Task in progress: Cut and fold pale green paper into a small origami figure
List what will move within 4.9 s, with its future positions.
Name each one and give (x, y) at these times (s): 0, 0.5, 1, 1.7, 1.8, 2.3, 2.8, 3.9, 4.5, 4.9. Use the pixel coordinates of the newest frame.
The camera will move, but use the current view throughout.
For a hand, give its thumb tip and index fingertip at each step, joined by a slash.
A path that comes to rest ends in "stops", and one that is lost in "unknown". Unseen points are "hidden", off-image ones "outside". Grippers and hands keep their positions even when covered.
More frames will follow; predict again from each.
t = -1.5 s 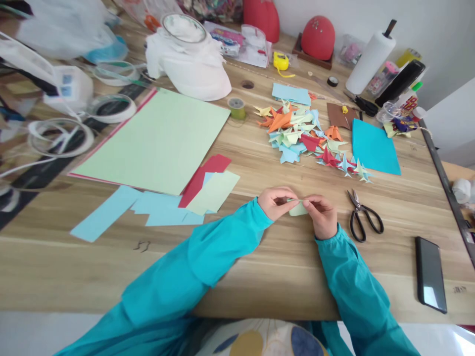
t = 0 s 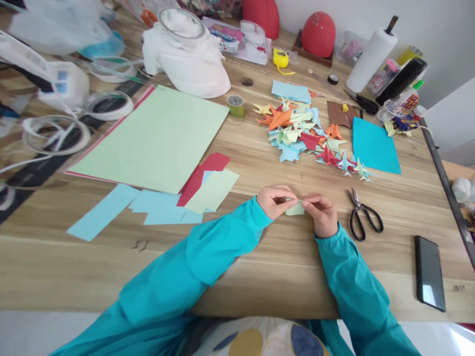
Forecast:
left hand: (301, 202)/(299, 203) (301, 202)/(287, 203) (300, 199)/(298, 201) (301, 203)/(293, 204) (302, 203)/(292, 205) (303, 203)/(288, 211) (303, 205)/(287, 211) (301, 202)/(292, 209) (299, 199)/(296, 206) (299, 200)/(289, 209)
right hand: (303, 203)/(305, 204) (305, 201)/(307, 204) (306, 201)/(308, 203) (301, 204)/(304, 208) (302, 204)/(305, 207) (305, 202)/(307, 206) (305, 202)/(307, 205) (308, 199)/(311, 203) (308, 198)/(310, 203) (313, 196)/(306, 204)

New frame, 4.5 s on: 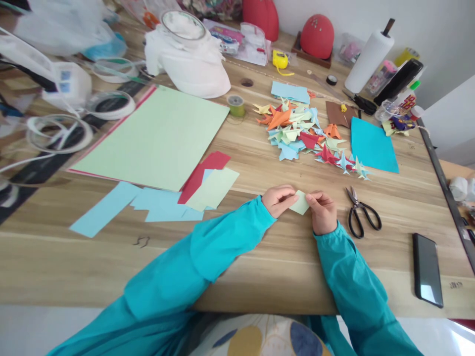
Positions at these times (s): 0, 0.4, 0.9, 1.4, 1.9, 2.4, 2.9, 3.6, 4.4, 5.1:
small folded pale green paper: (300, 203) (297, 207) (295, 216) (296, 219) (295, 219) (303, 210) (294, 203) (288, 203) (294, 205) (293, 218)
left hand: (299, 197)/(296, 203) (298, 197)/(288, 207) (300, 204)/(287, 213) (299, 208)/(287, 215) (297, 208)/(282, 213) (293, 207)/(283, 217) (296, 195)/(294, 199) (297, 194)/(294, 198) (296, 195)/(294, 197) (299, 205)/(293, 212)
right hand: (307, 196)/(309, 200) (312, 194)/(306, 202) (300, 201)/(301, 208) (297, 203)/(300, 210) (296, 204)/(298, 210) (310, 195)/(311, 201) (305, 197)/(305, 202) (297, 205)/(299, 211) (305, 198)/(306, 201) (298, 202)/(300, 209)

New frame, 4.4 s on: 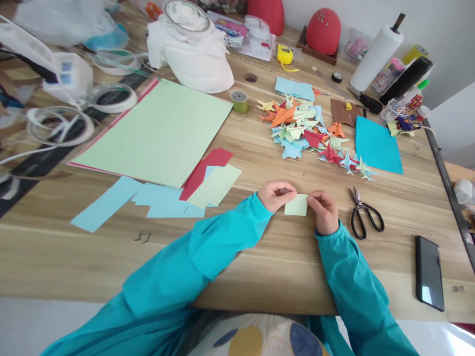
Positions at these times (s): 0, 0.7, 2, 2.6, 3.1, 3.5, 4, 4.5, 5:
small folded pale green paper: (296, 205) (296, 217) (310, 206) (290, 200) (290, 199) (289, 196) (295, 202) (296, 216) (301, 210)
left hand: (299, 194)/(297, 196) (302, 204)/(295, 211) (296, 204)/(291, 212) (300, 195)/(296, 200) (300, 192)/(294, 199) (297, 188)/(292, 192) (300, 196)/(295, 197) (301, 204)/(295, 211) (300, 203)/(300, 208)
right hand: (308, 197)/(308, 201) (301, 202)/(302, 209) (318, 191)/(316, 198) (301, 201)/(300, 204) (300, 204)/(301, 207) (304, 201)/(302, 202) (306, 197)/(305, 199) (301, 201)/(302, 206) (307, 197)/(307, 203)

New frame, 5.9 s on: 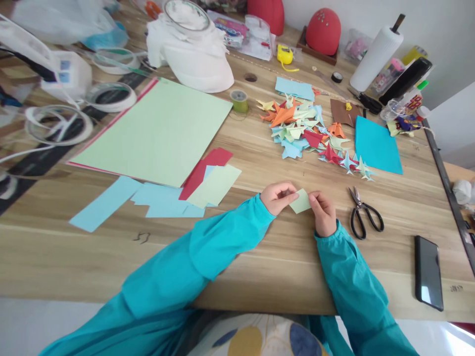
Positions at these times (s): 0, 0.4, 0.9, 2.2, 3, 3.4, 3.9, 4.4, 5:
small folded pale green paper: (300, 202) (296, 206) (293, 207) (295, 192) (304, 190) (305, 190) (304, 198) (305, 196) (304, 194)
left hand: (301, 196)/(297, 199) (302, 196)/(300, 199) (302, 195)/(298, 198) (298, 190)/(290, 187) (301, 190)/(301, 187) (303, 196)/(299, 179) (302, 206)/(308, 186) (303, 203)/(306, 184) (302, 209)/(306, 185)
right hand: (310, 197)/(306, 202) (303, 201)/(302, 203) (302, 204)/(302, 208) (295, 206)/(300, 198) (307, 197)/(309, 198) (308, 194)/(306, 201) (312, 192)/(308, 198) (310, 195)/(313, 192) (318, 193)/(312, 188)

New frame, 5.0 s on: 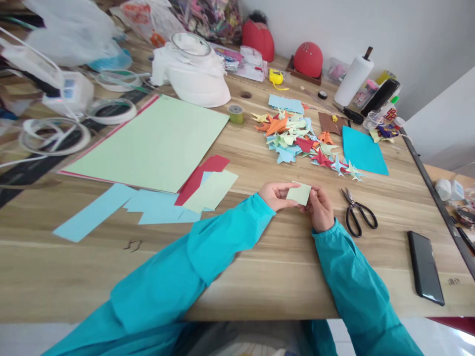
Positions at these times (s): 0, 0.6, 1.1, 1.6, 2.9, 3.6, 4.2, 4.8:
small folded pale green paper: (299, 194) (298, 191) (301, 215) (294, 184) (302, 186) (298, 186) stops
left hand: (298, 207)/(301, 186) (293, 185)/(295, 188) (302, 201)/(293, 204) (291, 185)/(282, 187) (297, 200)/(302, 190) (297, 197)/(298, 188) stops
right hand: (312, 191)/(307, 189) (307, 196)/(309, 192) (301, 202)/(301, 192) (300, 207)/(299, 193) (304, 195)/(307, 199) (300, 198)/(303, 194) (299, 197)/(300, 198) (300, 197)/(302, 199)

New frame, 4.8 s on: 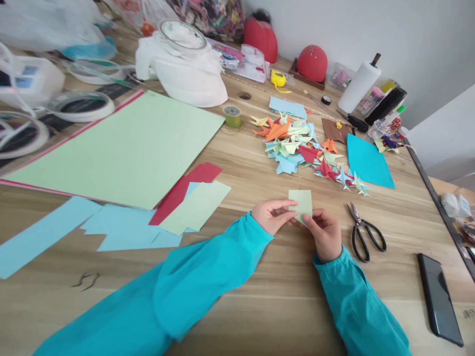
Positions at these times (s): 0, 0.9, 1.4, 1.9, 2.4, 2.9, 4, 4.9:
left hand: (300, 213)/(299, 204) (300, 218)/(298, 205) (301, 211)/(288, 192) (300, 210)/(287, 199) (303, 215)/(299, 220) (300, 216)/(297, 222) (302, 219)/(301, 222) (303, 220)/(297, 226)

